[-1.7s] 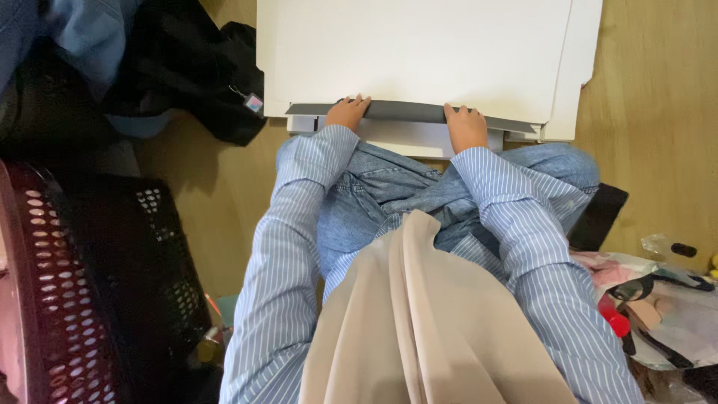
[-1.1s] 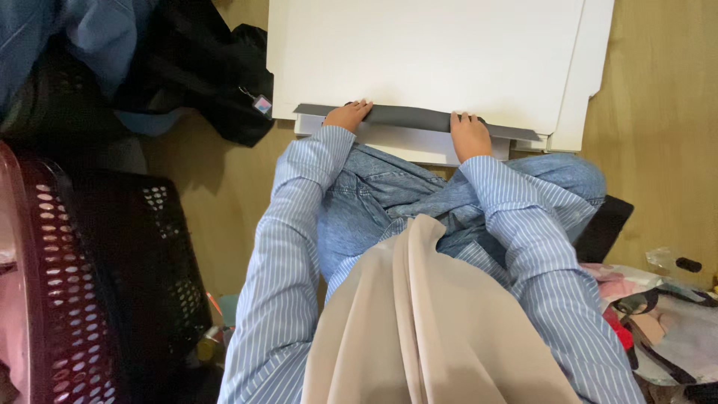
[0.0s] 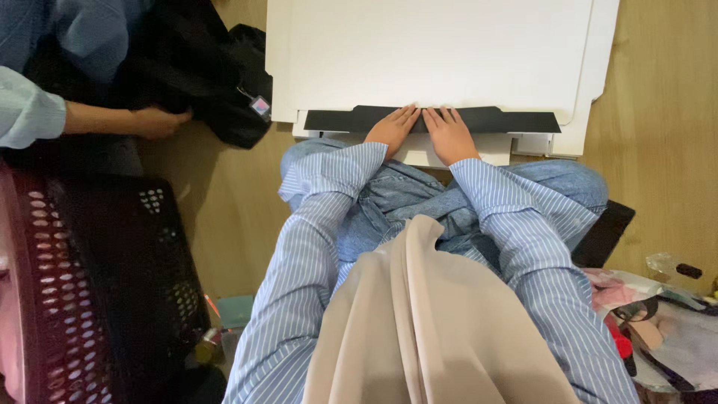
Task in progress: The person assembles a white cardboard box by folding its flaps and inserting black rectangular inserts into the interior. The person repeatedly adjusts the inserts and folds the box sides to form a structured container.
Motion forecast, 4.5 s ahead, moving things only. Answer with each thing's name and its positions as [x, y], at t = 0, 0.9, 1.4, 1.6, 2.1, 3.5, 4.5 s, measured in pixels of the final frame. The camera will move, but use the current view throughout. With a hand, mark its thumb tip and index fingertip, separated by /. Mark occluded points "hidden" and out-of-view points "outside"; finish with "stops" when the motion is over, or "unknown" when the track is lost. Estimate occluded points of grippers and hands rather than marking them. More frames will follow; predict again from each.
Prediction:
left hand: [404, 129]/[416, 107] [418, 145]/[421, 95] [420, 135]/[424, 100] [418, 125]/[421, 108] stops
right hand: [433, 131]/[427, 109] [430, 116]/[429, 97] [433, 106]/[436, 104] [432, 118]/[432, 111] [437, 136]/[435, 117] [465, 130]/[463, 102] [492, 131]/[490, 105]

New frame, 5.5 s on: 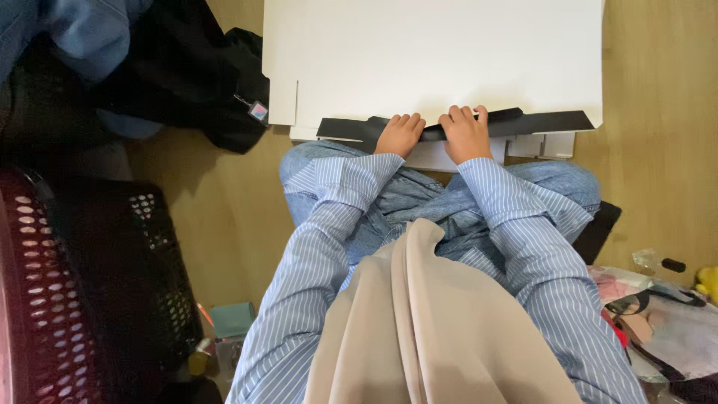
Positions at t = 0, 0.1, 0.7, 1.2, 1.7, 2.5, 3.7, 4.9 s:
white cardboard box blank with black outer side: [447, 58] [446, 58] [453, 60] [456, 62] [452, 61] [416, 63] [429, 119] [419, 148]
left hand: [417, 132]/[418, 127] [418, 135]/[420, 131] [416, 135]/[417, 132] [409, 128]/[408, 127] [395, 128]/[397, 125] [335, 132]/[348, 117] [314, 225]/[326, 198] [271, 213]/[254, 194]
right hand: [452, 138]/[445, 127] [441, 137]/[435, 128] [441, 141]/[435, 130] [446, 132]/[438, 130] [444, 130]/[436, 128] [477, 162]/[497, 117] [538, 234]/[508, 217] [572, 231]/[591, 236]

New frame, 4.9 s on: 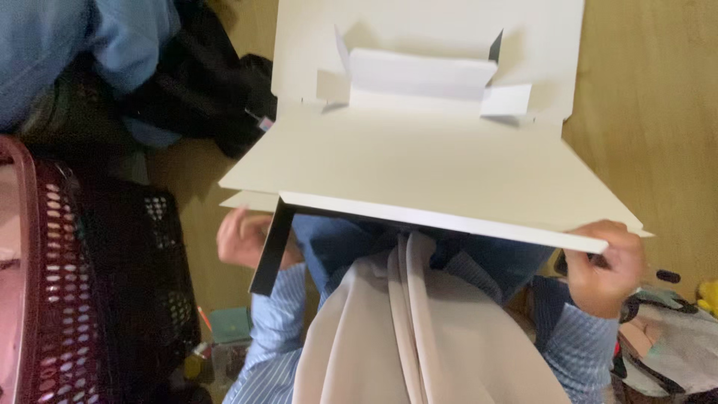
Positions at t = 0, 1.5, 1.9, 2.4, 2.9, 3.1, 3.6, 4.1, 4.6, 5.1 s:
white cardboard box blank with black outer side: [421, 151] [420, 149] [416, 148] [420, 157] [408, 147] [412, 135] [423, 41] [429, 38] [423, 29] [428, 36]
left hand: [276, 214]/[261, 195] [309, 221]/[321, 220] [309, 219]/[316, 215] [284, 229]/[276, 210] [259, 183]/[254, 175] [260, 172]/[260, 156] [299, 67]/[289, 40] [341, 37]/[330, 15] [388, 49]/[365, 2] [395, 55]/[375, 10]
right hand: [570, 232]/[587, 237] [549, 216]/[575, 206] [545, 218]/[547, 226] [544, 263]/[536, 238] [581, 146]/[576, 141] [572, 147]/[574, 126] [544, 67]/[559, 30] [522, 36]/[533, 15] [496, 14]/outside [523, 5]/[503, 3]

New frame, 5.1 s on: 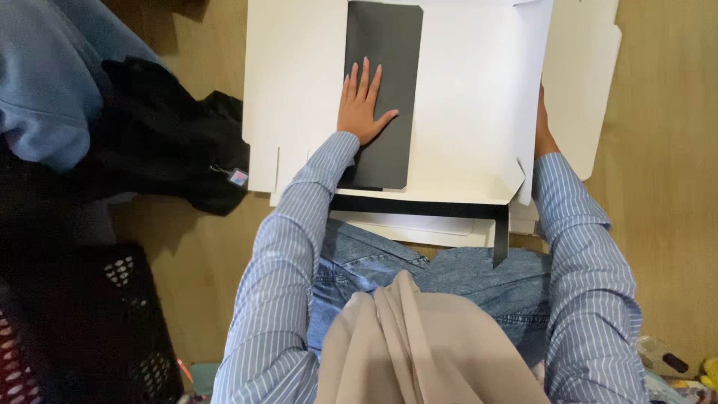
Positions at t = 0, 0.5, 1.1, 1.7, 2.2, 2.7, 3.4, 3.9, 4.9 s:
white cardboard box blank with black outer side: [432, 97] [428, 87] [445, 84] [440, 78] [437, 79] [435, 75] [430, 73] [432, 78] [438, 72]
left hand: [398, 112]/[378, 68] [394, 104]/[371, 60] [405, 104]/[382, 60] [404, 93]/[386, 46] [408, 98]/[384, 60] [408, 99]/[385, 61] [410, 100]/[389, 62] [410, 104]/[388, 66] [415, 98]/[396, 58]
right hand: [533, 78]/[512, 69] [590, 90]/[554, 83] [506, 155]/[505, 141] [459, 191]/[464, 182] [575, 105]/[579, 105] [498, 77]/[518, 37] [451, 82]/[490, 42] [468, 28]/outside [453, 149]/[443, 118]

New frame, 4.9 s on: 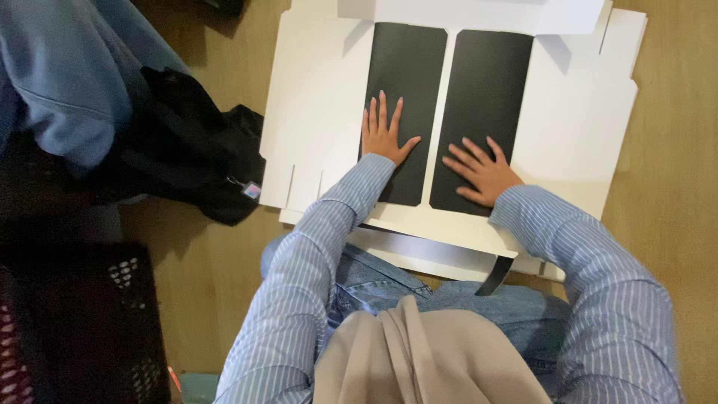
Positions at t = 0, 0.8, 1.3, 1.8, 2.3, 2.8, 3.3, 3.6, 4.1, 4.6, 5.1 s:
white cardboard box blank with black outer side: [442, 114] [432, 115] [431, 121] [426, 125] [433, 130] [434, 141] [428, 174] [426, 194] [423, 206] stops
left hand: [418, 138]/[399, 99] [406, 65]/[388, 24] [385, 200]/[399, 160] [365, 159]/[351, 125] [361, 113]/[374, 123] [340, 173]/[346, 153] [422, 252]/[417, 239] [424, 296]/[411, 260] [378, 273]/[398, 213] [376, 273]/[410, 205] [380, 262]/[405, 212]
right hand: [456, 191]/[446, 160] [451, 209]/[435, 181] [452, 211]/[435, 185] [454, 200]/[446, 170] [504, 140]/[512, 116] [539, 320]/[549, 281] [425, 343]/[410, 286] [434, 296]/[416, 234] [427, 283]/[411, 215] [431, 283]/[414, 212] [429, 276]/[413, 223]

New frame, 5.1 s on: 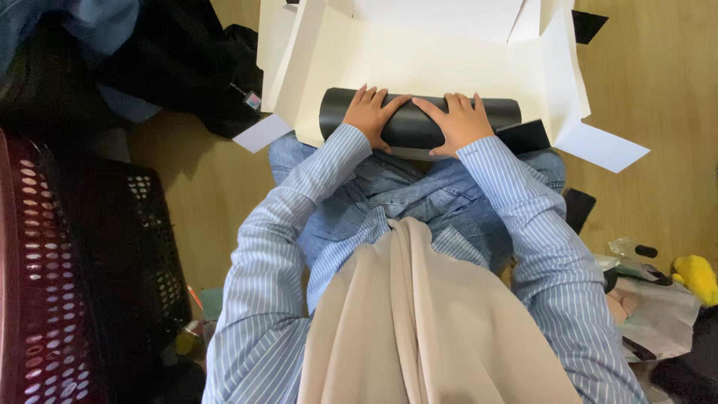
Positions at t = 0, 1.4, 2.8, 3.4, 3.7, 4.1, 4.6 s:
left hand: [385, 153]/[408, 93] [368, 159]/[382, 140] [341, 158]/[346, 140] [363, 161]/[372, 140] [383, 166]/[393, 143] [396, 166]/[404, 143] [411, 162]/[408, 126]
right hand: [433, 157]/[416, 99] [469, 167]/[455, 146] [482, 169]/[474, 145] [450, 170]/[437, 148] [432, 167]/[419, 148] [409, 171]/[411, 149] [418, 135]/[423, 131]

